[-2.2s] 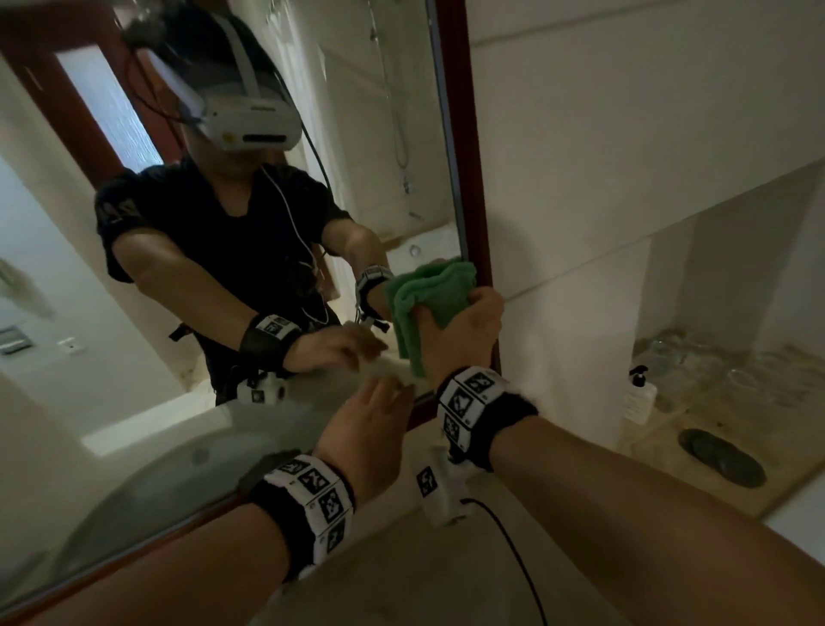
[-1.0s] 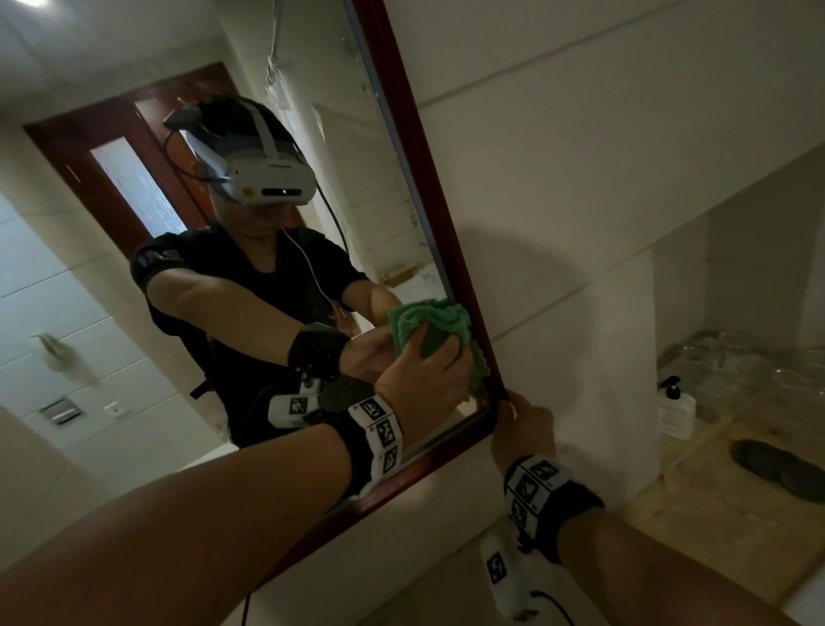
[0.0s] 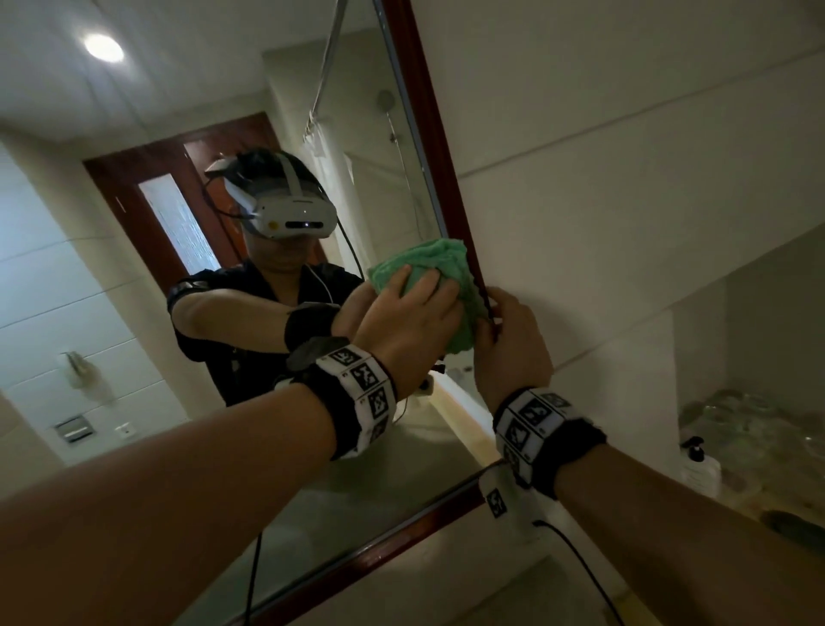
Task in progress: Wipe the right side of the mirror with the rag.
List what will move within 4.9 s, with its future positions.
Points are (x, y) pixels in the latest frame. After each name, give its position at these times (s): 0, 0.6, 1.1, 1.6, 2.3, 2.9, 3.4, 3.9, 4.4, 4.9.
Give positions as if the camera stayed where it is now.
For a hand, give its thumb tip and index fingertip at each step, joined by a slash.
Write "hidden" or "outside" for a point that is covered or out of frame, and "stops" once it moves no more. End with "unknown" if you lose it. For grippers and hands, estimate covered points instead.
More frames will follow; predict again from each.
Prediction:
green rag: (432, 284) (411, 215) (387, 142) (391, 161) (383, 116) outside (311, 57) (406, 241) (405, 241) (441, 321)
left hand: (438, 341)/(451, 305) (436, 278)/(432, 235) (402, 212)/(416, 162) (409, 206)/(428, 178) (386, 181)/(416, 132) (362, 57)/outside (330, 137)/(340, 65) (420, 301)/(432, 262) (415, 302)/(432, 253) (437, 360)/(463, 325)
right hand: (484, 313)/(486, 289) (475, 283)/(473, 264) (481, 286)/(474, 259) (458, 207)/(449, 167) (446, 173)/(442, 157) (442, 166)/(453, 134) (439, 171)/(446, 143) (444, 181)/(432, 151) (460, 251)/(450, 230) (471, 260)/(459, 216)

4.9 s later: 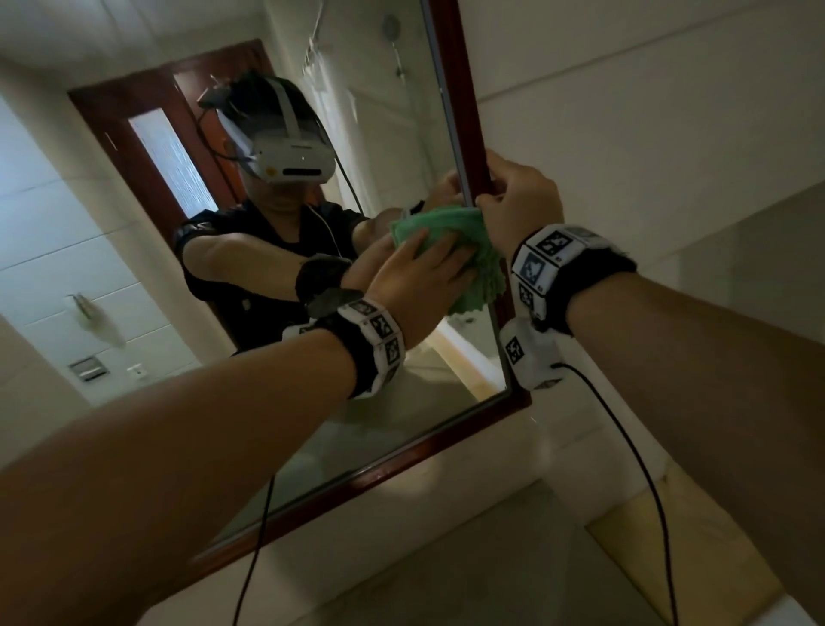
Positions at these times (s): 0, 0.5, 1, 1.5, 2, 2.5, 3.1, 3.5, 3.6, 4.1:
green rag: (454, 254) (472, 364) (439, 231) (437, 237) (434, 237) (408, 239) (378, 229) (375, 187) (392, 148) (434, 17)
left hand: (448, 293)/(475, 259) (452, 407)/(480, 381) (434, 270)/(462, 237) (405, 258)/(429, 210) (428, 287)/(442, 259) (415, 290)/(436, 252) (396, 310)/(400, 246) (409, 244)/(397, 191) (409, 192)/(402, 148) (398, 15)/outside
right hand: (486, 192)/(476, 145) (487, 194)/(476, 151) (486, 197)/(479, 150) (485, 197)/(473, 152) (484, 194)/(474, 150) (428, 244)/(461, 225) (404, 242)/(415, 234) (408, 173)/(392, 192) (441, 142)/(410, 162) (452, 35)/outside

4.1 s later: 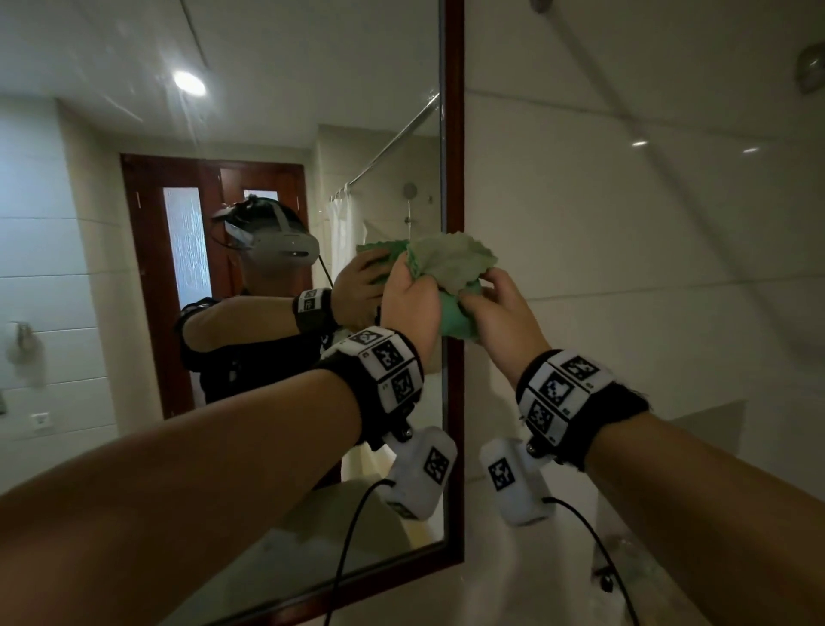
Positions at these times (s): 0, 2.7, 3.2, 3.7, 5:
green rag: (449, 278) (416, 126) (426, 132) (453, 146) (439, 250)
right hand: (457, 291)/(461, 268) (411, 162)/(393, 99) (407, 156)/(425, 97) (434, 164)/(445, 108) (440, 294)/(443, 230)

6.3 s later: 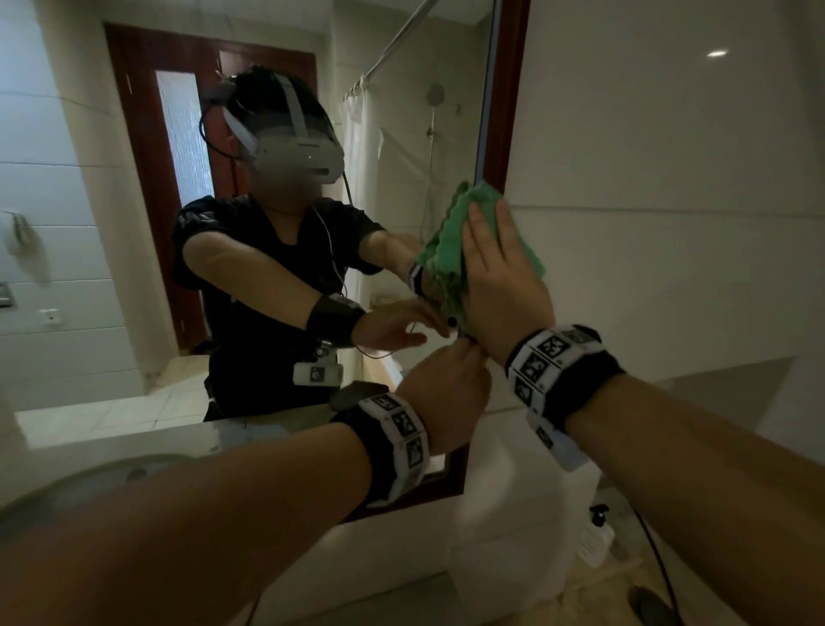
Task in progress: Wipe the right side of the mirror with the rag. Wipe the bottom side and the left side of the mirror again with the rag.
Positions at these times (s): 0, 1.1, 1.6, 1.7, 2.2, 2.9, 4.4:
green rag: (477, 240) (476, 356) (456, 383) (455, 413) (422, 476) (379, 502) (188, 554)
left hand: (476, 392)/(473, 389) (476, 362)/(467, 316) (471, 447)/(474, 379) (465, 477)/(469, 411) (426, 536)/(438, 493) (383, 519)/(388, 511) (172, 576)/(198, 551)
right hand: (461, 274)/(473, 218) (489, 266)/(492, 264) (470, 328)/(481, 323) (468, 346)/(479, 341) (461, 444)/(470, 450) (418, 487)/(443, 491) (231, 530)/(245, 539)

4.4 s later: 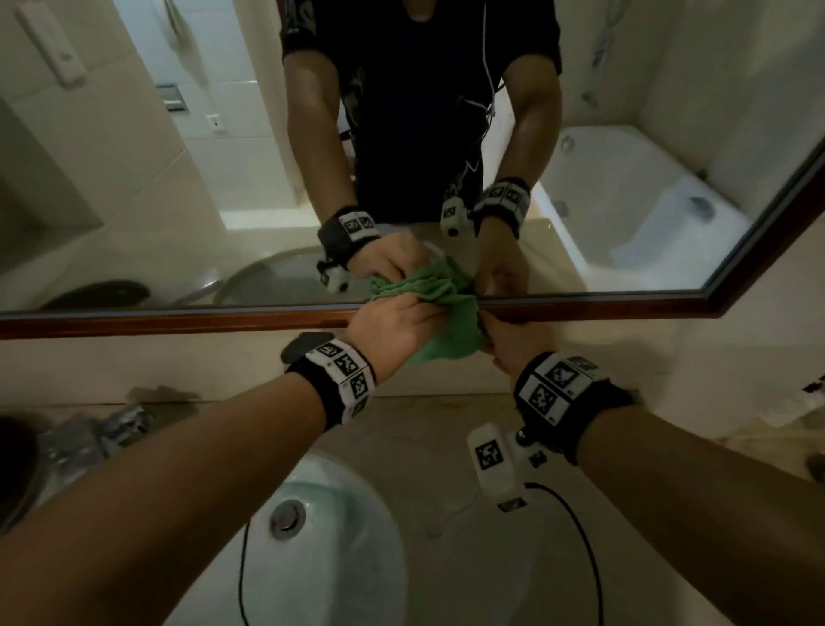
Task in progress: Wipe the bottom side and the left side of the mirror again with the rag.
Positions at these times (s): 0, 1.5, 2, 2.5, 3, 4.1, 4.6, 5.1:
green rag: (433, 316) (280, 317) (278, 315) (203, 323) (205, 322) (81, 335) outside outside
left hand: (423, 331)/(441, 316) (293, 326)/(293, 306) (300, 339)/(303, 326) (227, 337)/(224, 320) (210, 332)/(230, 321) (90, 343)/(113, 315) outside/(3, 328) outside
right hand: (471, 304)/(478, 315) (386, 310)/(382, 323) (383, 305)/(381, 326) (331, 317)/(325, 331) (315, 306)/(322, 327) (160, 318)/(188, 333) (88, 316)/(116, 329) (67, 332)/(96, 339)

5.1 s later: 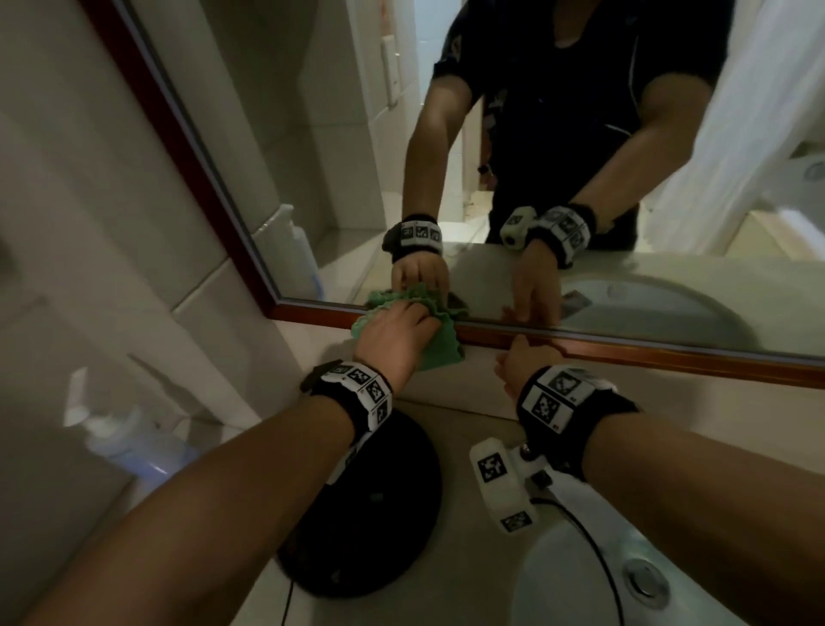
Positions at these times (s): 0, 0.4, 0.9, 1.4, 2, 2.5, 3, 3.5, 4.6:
green rag: (412, 330) (388, 328) (294, 314) (289, 303) (262, 239) (259, 225) (209, 134) outside outside
left hand: (428, 343)/(430, 334) (410, 343)/(411, 337) (313, 339)/(309, 307) (309, 329)/(283, 279) (266, 264)/(251, 212) (267, 252)/(247, 199) (220, 181)/(211, 134) outside outside
right hand: (510, 344)/(508, 352) (437, 336)/(448, 344) (408, 331)/(411, 351) (364, 346)/(368, 353) (349, 351)/(345, 320) (297, 332)/(288, 282) (227, 249)/(219, 203) (234, 244)/(216, 177) (46, 12)/outside

